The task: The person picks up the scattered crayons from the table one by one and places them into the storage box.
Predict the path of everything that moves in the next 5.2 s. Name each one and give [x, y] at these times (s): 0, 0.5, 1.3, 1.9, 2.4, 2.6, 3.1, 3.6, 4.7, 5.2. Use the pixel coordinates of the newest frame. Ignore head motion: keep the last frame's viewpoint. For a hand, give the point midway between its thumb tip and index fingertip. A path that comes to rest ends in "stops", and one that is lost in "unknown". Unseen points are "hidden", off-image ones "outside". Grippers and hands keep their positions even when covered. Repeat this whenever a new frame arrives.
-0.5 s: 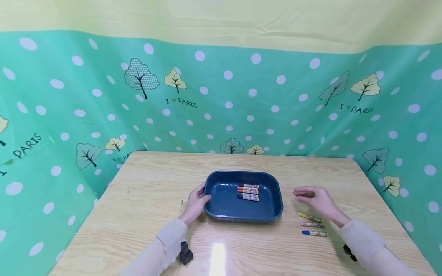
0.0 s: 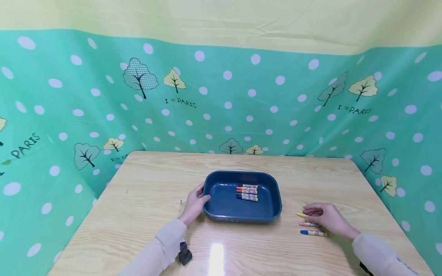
yellow crayon: [308, 217] [305, 213] [278, 190] [249, 195] [242, 199] [242, 217] stops
right hand: [302, 216] [302, 213] [276, 191] [247, 196] [241, 201] [242, 199] [243, 193] [258, 190] [308, 222] [308, 226]

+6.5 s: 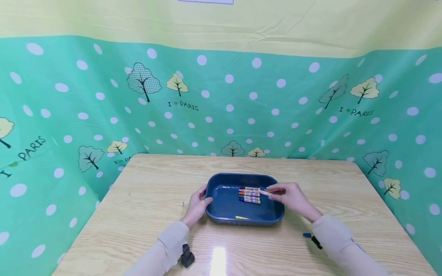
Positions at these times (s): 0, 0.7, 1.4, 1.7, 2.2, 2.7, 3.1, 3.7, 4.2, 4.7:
pale pink crayon: [269, 194] [248, 203] [247, 216] stops
blue crayon: [313, 235] [313, 235] [313, 235] [313, 235] [313, 235] [313, 235] [316, 235] [314, 234] [302, 209] [278, 196]
right hand: [266, 195] [245, 204] [245, 196] [253, 196] [286, 203] [308, 225] [311, 236] [310, 235] [300, 210] [273, 194]

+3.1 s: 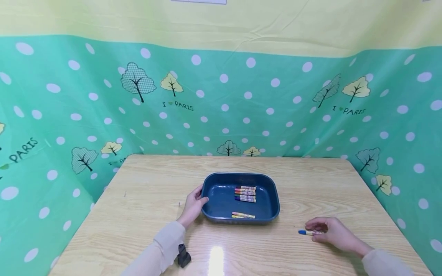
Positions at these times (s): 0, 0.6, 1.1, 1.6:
blue crayon: [311, 232] [309, 231] [297, 207] [273, 194]
right hand: [306, 233] [305, 232] [295, 207] [268, 193]

